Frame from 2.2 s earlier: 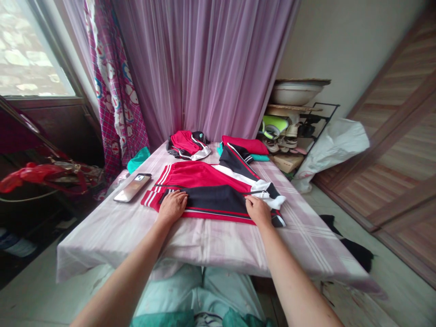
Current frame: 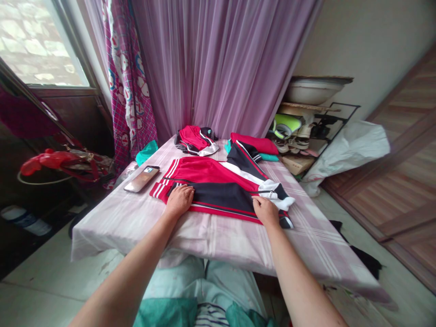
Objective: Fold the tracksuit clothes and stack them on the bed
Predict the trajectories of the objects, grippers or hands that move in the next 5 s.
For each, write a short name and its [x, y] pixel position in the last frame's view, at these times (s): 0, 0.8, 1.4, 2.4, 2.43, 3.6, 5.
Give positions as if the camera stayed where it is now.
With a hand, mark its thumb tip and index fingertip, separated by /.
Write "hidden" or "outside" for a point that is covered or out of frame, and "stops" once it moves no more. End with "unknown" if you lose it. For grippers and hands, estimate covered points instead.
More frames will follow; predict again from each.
left hand: [194, 191]/[196, 192] [194, 193]/[195, 191] [213, 195]/[216, 192] [214, 200]/[218, 184] [214, 199]/[218, 184] [213, 200]/[216, 190] [214, 199]/[217, 190]
right hand: [256, 200]/[250, 198] [229, 191]/[225, 185] [226, 193]/[222, 188] [235, 180]/[241, 186] [237, 178]/[244, 185] [249, 171]/[252, 184] [227, 191]/[225, 183]

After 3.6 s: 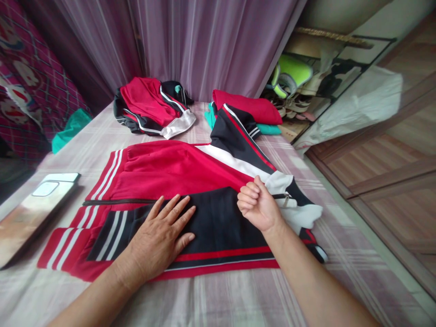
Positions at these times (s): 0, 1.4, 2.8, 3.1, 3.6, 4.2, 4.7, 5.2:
left hand: [193, 235]/[197, 209] [194, 233]/[198, 208] [191, 227]/[197, 208] [189, 226]/[196, 208] [189, 225]/[192, 211] [179, 220]/[173, 231] [179, 219]/[176, 225] [182, 220]/[176, 222]
right hand: [255, 174]/[258, 194] [217, 209]/[211, 191] [210, 217]/[203, 199] [210, 217]/[203, 199] [210, 216]/[204, 199] [211, 216]/[205, 200] [211, 217]/[205, 200] [220, 205]/[232, 219]

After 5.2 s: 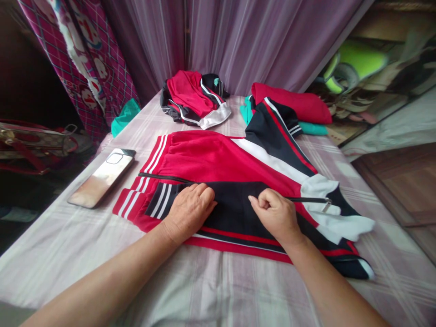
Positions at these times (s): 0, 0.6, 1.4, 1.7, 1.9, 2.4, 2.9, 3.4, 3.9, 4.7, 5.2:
left hand: [215, 202]/[209, 203] [219, 203]/[215, 197] [220, 205]/[221, 186] [220, 205]/[221, 186] [220, 205]/[221, 186] [220, 204]/[221, 186] [221, 206]/[221, 186] [223, 207]/[221, 186] [221, 205]/[221, 186] [221, 206]/[211, 207] [224, 208]/[211, 210]
right hand: [253, 195]/[264, 210] [245, 202]/[243, 198] [254, 197]/[251, 179] [262, 188]/[262, 175] [263, 182]/[263, 172] [266, 163]/[268, 158] [247, 141]/[245, 137] [245, 134]/[246, 132] [239, 180]/[240, 182] [262, 189]/[269, 202] [262, 190]/[270, 204]

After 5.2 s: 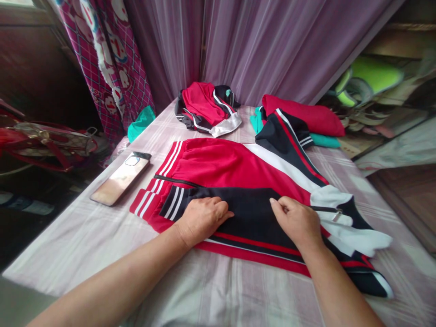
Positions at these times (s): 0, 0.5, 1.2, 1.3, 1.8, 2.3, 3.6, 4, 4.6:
left hand: [234, 214]/[220, 215] [231, 209]/[230, 204] [230, 209]/[238, 187] [232, 211]/[236, 185] [233, 212]/[232, 184] [233, 212]/[230, 191] stops
right hand: [272, 199]/[280, 213] [273, 200]/[280, 214] [274, 199]/[277, 206] [277, 198]/[278, 189] [261, 202]/[270, 177] [257, 208]/[255, 190] [289, 196]/[282, 203] [298, 188]/[284, 190] [256, 206]/[249, 208]

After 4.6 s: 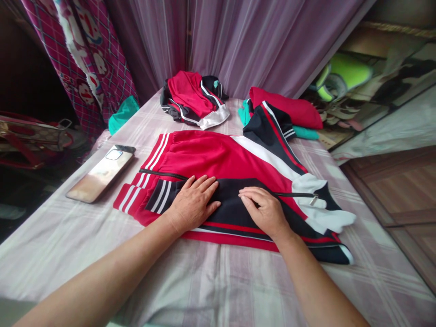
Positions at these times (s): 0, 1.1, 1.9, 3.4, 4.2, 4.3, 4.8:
left hand: [221, 202]/[220, 184] [202, 192]/[205, 179] [195, 184]/[192, 171] [193, 181]/[192, 170] [194, 184]/[194, 172] stops
right hand: [243, 195]/[236, 198] [243, 196]/[236, 195] [245, 195]/[237, 195] [274, 185]/[272, 178] [273, 183]/[276, 176] stops

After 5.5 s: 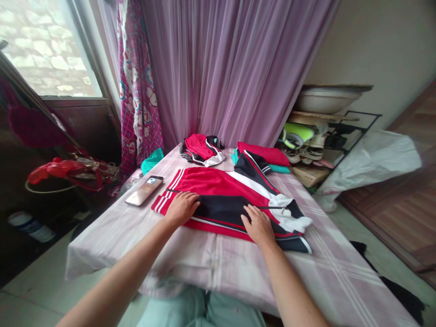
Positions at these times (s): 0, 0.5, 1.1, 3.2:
left hand: [199, 203]/[200, 198] [193, 217]/[195, 212] [192, 215]/[190, 204] [176, 190]/[171, 191]
right hand: [244, 215]/[243, 207] [257, 220]/[252, 217] [276, 206]/[284, 208] [284, 210]/[284, 209]

